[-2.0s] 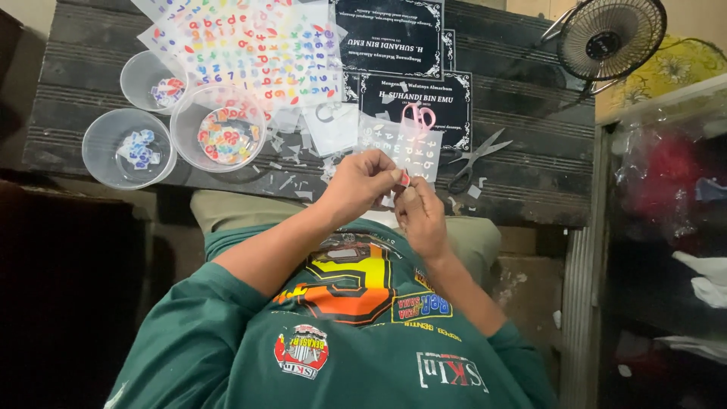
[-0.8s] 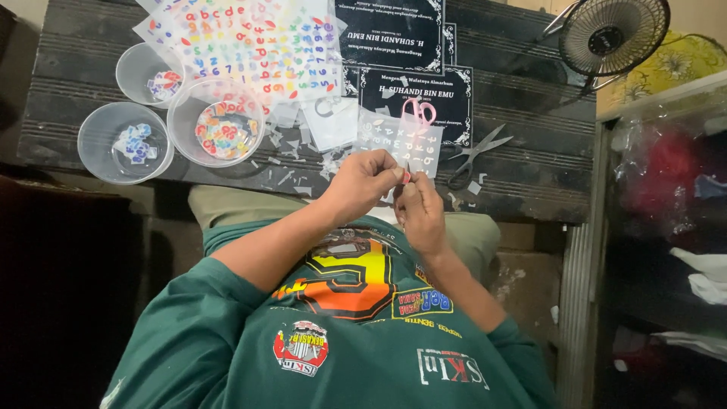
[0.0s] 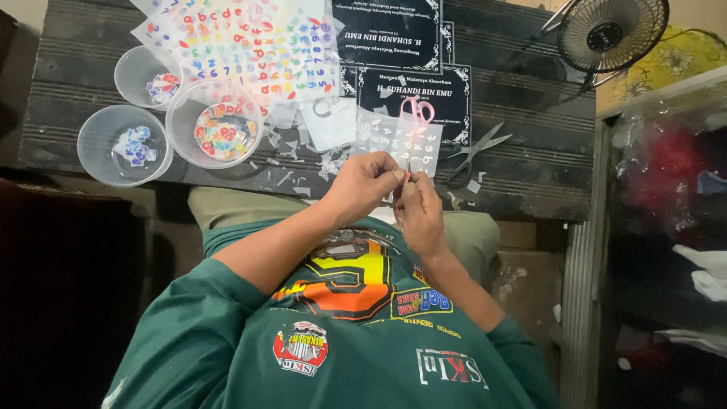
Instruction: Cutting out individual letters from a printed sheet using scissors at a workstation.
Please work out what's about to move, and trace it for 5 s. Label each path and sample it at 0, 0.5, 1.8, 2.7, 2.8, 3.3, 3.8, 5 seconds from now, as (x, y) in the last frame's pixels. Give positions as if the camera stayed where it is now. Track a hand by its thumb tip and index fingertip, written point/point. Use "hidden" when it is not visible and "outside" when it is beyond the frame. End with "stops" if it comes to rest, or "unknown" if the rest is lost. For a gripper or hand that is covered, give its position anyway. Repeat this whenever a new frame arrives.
small blue-handled scissors: (409, 184) (410, 184) (407, 185) (407, 184) (407, 184) (409, 184) (413, 183) (424, 198)
left hand: (400, 171)/(398, 179) (402, 174)/(398, 182) (392, 164)/(392, 165) (394, 168)/(396, 166) (393, 168)/(395, 165) (399, 171)/(397, 168) (406, 176)/(401, 175) (205, 78)/(214, 76)
right hand: (413, 183)/(396, 195) (415, 182)/(399, 199) (408, 184)/(393, 195) (409, 183)/(396, 199) (409, 183)/(397, 201) (412, 183)/(398, 200) (418, 182)/(400, 192) (429, 189)/(417, 184)

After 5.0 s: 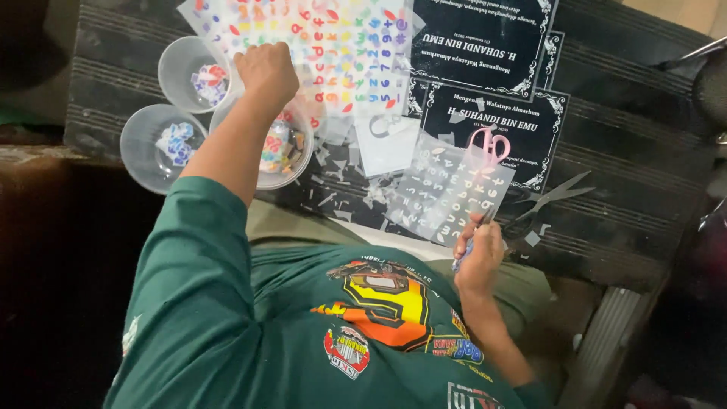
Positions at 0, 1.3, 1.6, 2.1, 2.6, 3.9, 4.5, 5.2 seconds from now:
small blue-handled scissors: (475, 235) (472, 241) (480, 235) (486, 234) (473, 231) (443, 254) (445, 252) (445, 240)
left hand: (275, 77)/(284, 76) (438, 216)/(447, 189) (443, 230)/(451, 213) (455, 236)/(445, 231) (444, 215)/(441, 218) (436, 208)/(434, 209) (435, 212)/(430, 218) (438, 217)/(429, 227)
right hand: (483, 228)/(470, 220) (484, 234)/(463, 219) (465, 230)/(469, 215) (471, 221)/(478, 212) (457, 228)/(462, 216) (449, 239)/(429, 261) (447, 235)/(430, 250) (448, 238)/(432, 250)

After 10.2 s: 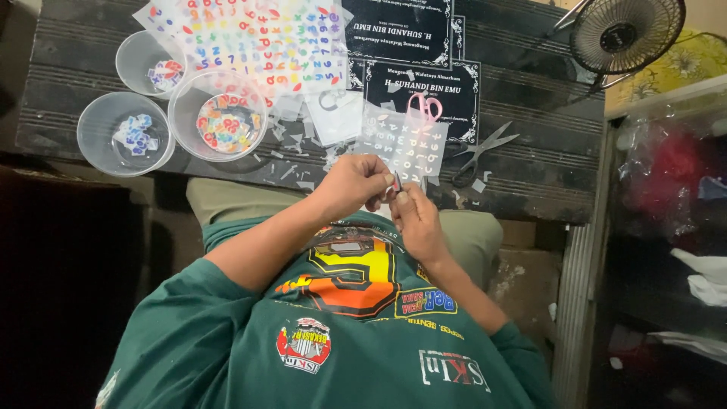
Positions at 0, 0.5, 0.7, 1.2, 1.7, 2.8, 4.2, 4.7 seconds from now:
small blue-handled scissors: (400, 192) (399, 193) (399, 193) (400, 189) (404, 181) (413, 199) (419, 198) (424, 190)
small red and white letter cutout: (393, 185) (392, 188) (392, 188) (393, 185) (398, 176) (382, 165) hidden hidden
left hand: (390, 178)/(391, 185) (389, 181)/(389, 187) (389, 181)/(388, 188) (391, 178)/(388, 185) (396, 172)/(394, 179) (380, 155)/(377, 157) (315, 143)/(313, 142) (247, 133)/(219, 107)
right hand: (405, 191)/(392, 209) (404, 194)/(391, 211) (404, 193)/(392, 210) (405, 187)/(394, 208) (408, 178)/(398, 196) (419, 184)/(406, 184) (426, 182)/(423, 173) (427, 181)/(427, 170)

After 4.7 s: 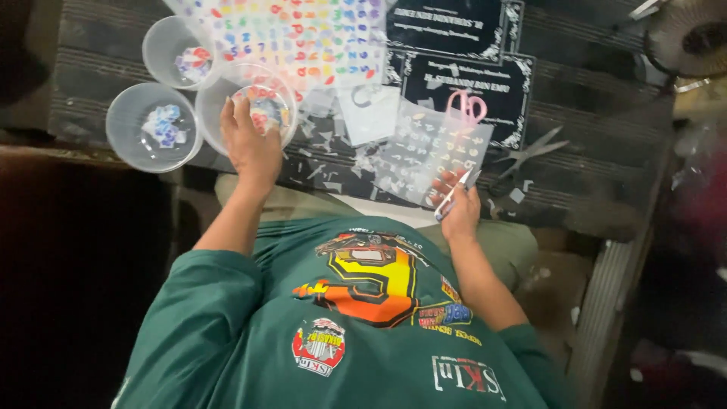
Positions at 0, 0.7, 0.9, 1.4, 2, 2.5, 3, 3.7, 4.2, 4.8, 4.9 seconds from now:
small blue-handled scissors: (453, 193) (472, 186) (478, 182) (478, 168) (454, 195) (424, 197) (421, 204) (429, 196) stops
translucent printed alphabet sheet: (431, 156) (431, 156) (432, 154) (434, 148) (441, 136) (420, 131) (418, 127) (465, 132) (476, 134) stops
left hand: (272, 128)/(244, 101) (372, 192)/(385, 171) (373, 192)/(386, 171) (402, 176)/(401, 147) (422, 149)/(426, 146) (410, 146)/(410, 148) (411, 159)/(410, 157) (425, 170)/(414, 184) (431, 171)/(421, 184) stops
right hand: (458, 185)/(459, 172) (459, 184)/(463, 182) (462, 180)/(462, 177) (463, 162)/(460, 163) (448, 183)/(439, 173) (431, 186)/(409, 189) (425, 189)/(407, 194) (434, 188)/(415, 212) (437, 191)/(422, 215) stops

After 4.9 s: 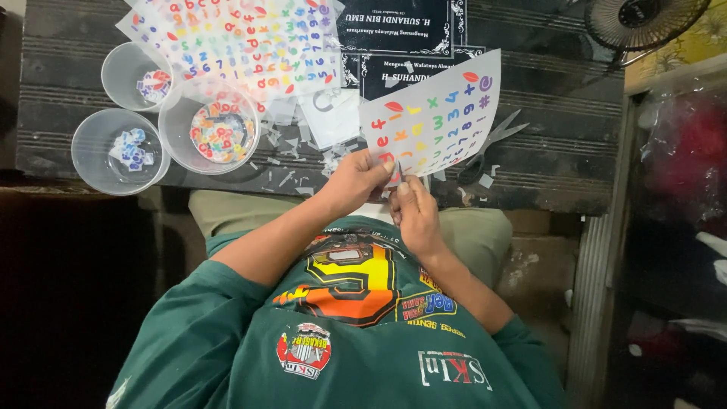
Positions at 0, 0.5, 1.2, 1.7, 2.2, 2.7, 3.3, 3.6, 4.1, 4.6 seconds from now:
translucent printed alphabet sheet: (431, 118) (437, 123) (440, 127) (441, 126) (442, 130) (424, 135) (402, 143) (414, 143) (436, 167) (438, 167)
left hand: (393, 165)/(389, 178) (395, 169)/(390, 182) (396, 166)/(387, 182) (395, 165)/(388, 181) (394, 167)/(388, 183) (385, 170)/(381, 166) (382, 155)/(384, 163) (383, 158)/(384, 165) (383, 168)/(385, 171) (391, 172)/(387, 176)
right hand: (405, 180)/(394, 205) (405, 181)/(394, 206) (405, 181)/(396, 206) (405, 179)/(395, 203) (406, 179)/(394, 203) (407, 181)/(393, 195) (404, 185)/(383, 194) (404, 184)/(385, 194) (404, 182)/(390, 204) (401, 183)/(391, 206)

